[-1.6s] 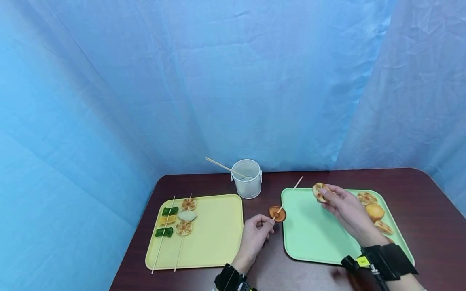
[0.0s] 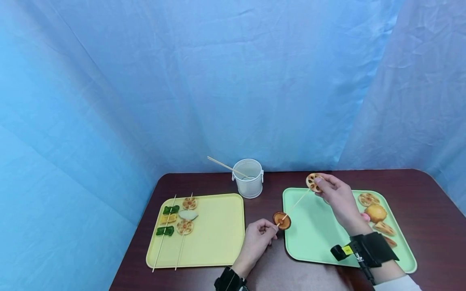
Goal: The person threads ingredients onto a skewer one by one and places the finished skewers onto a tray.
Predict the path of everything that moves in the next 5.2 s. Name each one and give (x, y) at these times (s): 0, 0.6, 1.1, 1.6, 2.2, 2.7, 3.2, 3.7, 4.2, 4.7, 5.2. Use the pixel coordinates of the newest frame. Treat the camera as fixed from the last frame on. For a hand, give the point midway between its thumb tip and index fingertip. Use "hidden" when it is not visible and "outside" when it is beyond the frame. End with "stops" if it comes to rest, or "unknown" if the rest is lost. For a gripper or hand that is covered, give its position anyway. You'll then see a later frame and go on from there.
lotus root slice: (315, 183) (309, 186) (306, 192) (300, 199) (296, 205) (295, 206) (294, 206) (289, 206) stops
right hand: (316, 176) (312, 180) (308, 186) (302, 194) (298, 200) (296, 201) (306, 195) (325, 184) (331, 190) (330, 196) (330, 199)

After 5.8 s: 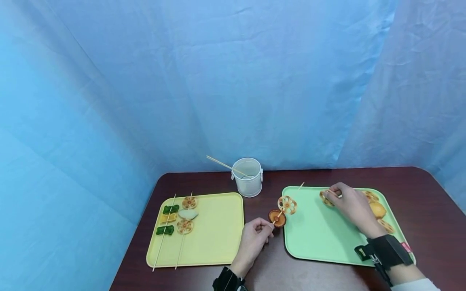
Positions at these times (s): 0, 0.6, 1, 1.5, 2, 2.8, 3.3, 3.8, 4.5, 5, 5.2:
wooden skewer: (280, 213) (281, 214) (282, 215) (283, 218) (283, 217) (284, 216) (286, 214) (284, 214) (284, 215) (278, 210) (267, 207)
brown mushroom cap: (277, 218) (277, 218) (278, 220) (280, 223) (279, 222) (280, 221) (282, 220) (281, 220) (280, 220) (274, 215) (263, 214)
lotus root slice: (287, 205) (287, 206) (289, 208) (291, 210) (290, 209) (291, 208) (293, 207) (292, 207) (291, 208) (284, 203) (271, 200)
lotus root slice: (328, 197) (322, 196) (320, 191) (316, 185) (314, 184) (308, 190) (303, 195) (302, 195) (301, 197) (294, 191) (279, 186)
left hand: (275, 226) (275, 227) (275, 228) (275, 231) (276, 229) (277, 229) (278, 229) (277, 227) (275, 227) (268, 223) (260, 223)
right hand: (328, 193) (322, 190) (321, 185) (317, 180) (315, 178) (310, 183) (305, 191) (303, 192) (303, 194) (305, 187) (309, 186)

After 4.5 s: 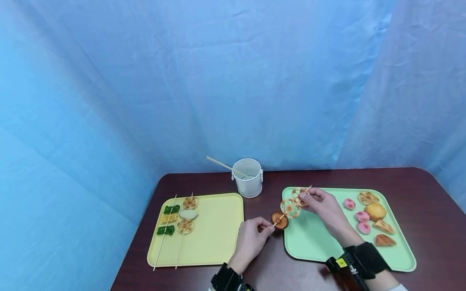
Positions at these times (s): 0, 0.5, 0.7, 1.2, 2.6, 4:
wooden skewer: (284, 215) (278, 210) (266, 207) (235, 212) (199, 229) hidden
brown mushroom cap: (280, 221) (273, 215) (263, 214) (234, 218) (199, 229) hidden
lotus root slice: (291, 209) (284, 203) (271, 200) (238, 203) (202, 214) hidden
lotus root slice: (300, 197) (292, 191) (278, 186) (242, 187) (204, 202) hidden
left hand: (274, 227) (268, 223) (259, 223) (232, 230) (199, 237) (218, 160)
right hand: (302, 194) (305, 188) (308, 187) (312, 187) (312, 189) (310, 197)

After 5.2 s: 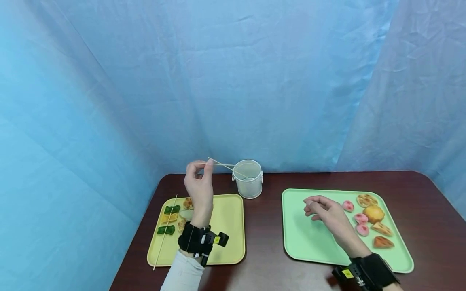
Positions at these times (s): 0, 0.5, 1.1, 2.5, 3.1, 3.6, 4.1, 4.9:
wooden skewer: (234, 165) (252, 166) (277, 183) (292, 210) (290, 213) (279, 212) (273, 210) (270, 210)
left hand: (213, 164) (221, 171) (246, 187) (283, 222) (284, 224) (276, 224) (272, 222) (269, 221)
right hand: (307, 199) (297, 197) (300, 182) (303, 193) (300, 195) (331, 196) (356, 215) (357, 221)

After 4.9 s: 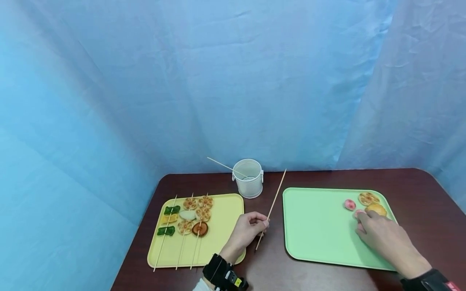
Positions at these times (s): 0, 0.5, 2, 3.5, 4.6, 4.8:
wooden skewer: (271, 210) (271, 211) (282, 220) (286, 223) (288, 214) (288, 214)
pink fish ball: (362, 227) (350, 212) (315, 187) (313, 184) (301, 190) (299, 192)
left hand: (269, 221) (270, 222) (279, 233) (280, 237) (286, 223) (287, 223)
right hand: (359, 220) (344, 209) (317, 185) (315, 182) (305, 185) (302, 188)

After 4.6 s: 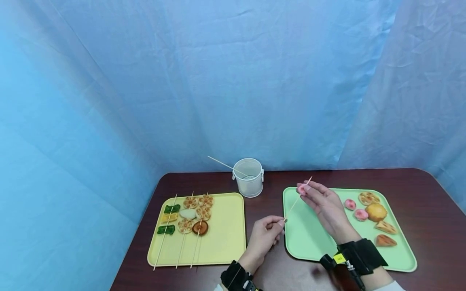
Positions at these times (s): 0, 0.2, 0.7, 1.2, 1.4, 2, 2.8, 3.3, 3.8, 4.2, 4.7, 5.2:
wooden skewer: (288, 213) (288, 213) (287, 213) (287, 213) (286, 213) (287, 214) (280, 214) (280, 213) (279, 213) (279, 213) (280, 214) (282, 215)
pink fish ball: (302, 189) (300, 192) (293, 202) (291, 206) (289, 208) (287, 212) (280, 212) (280, 212) (279, 212) (279, 212) (280, 213) (282, 215)
pink fish ball: (360, 214) (360, 214) (360, 214) (360, 214) (360, 214) (360, 214) (360, 214) (361, 214) (359, 213) (357, 212) (351, 205) (336, 198)
right hand: (305, 184) (303, 188) (296, 197) (292, 201) (290, 203) (296, 203) (350, 199) (354, 209) (356, 213) (357, 213) (347, 202) (331, 196)

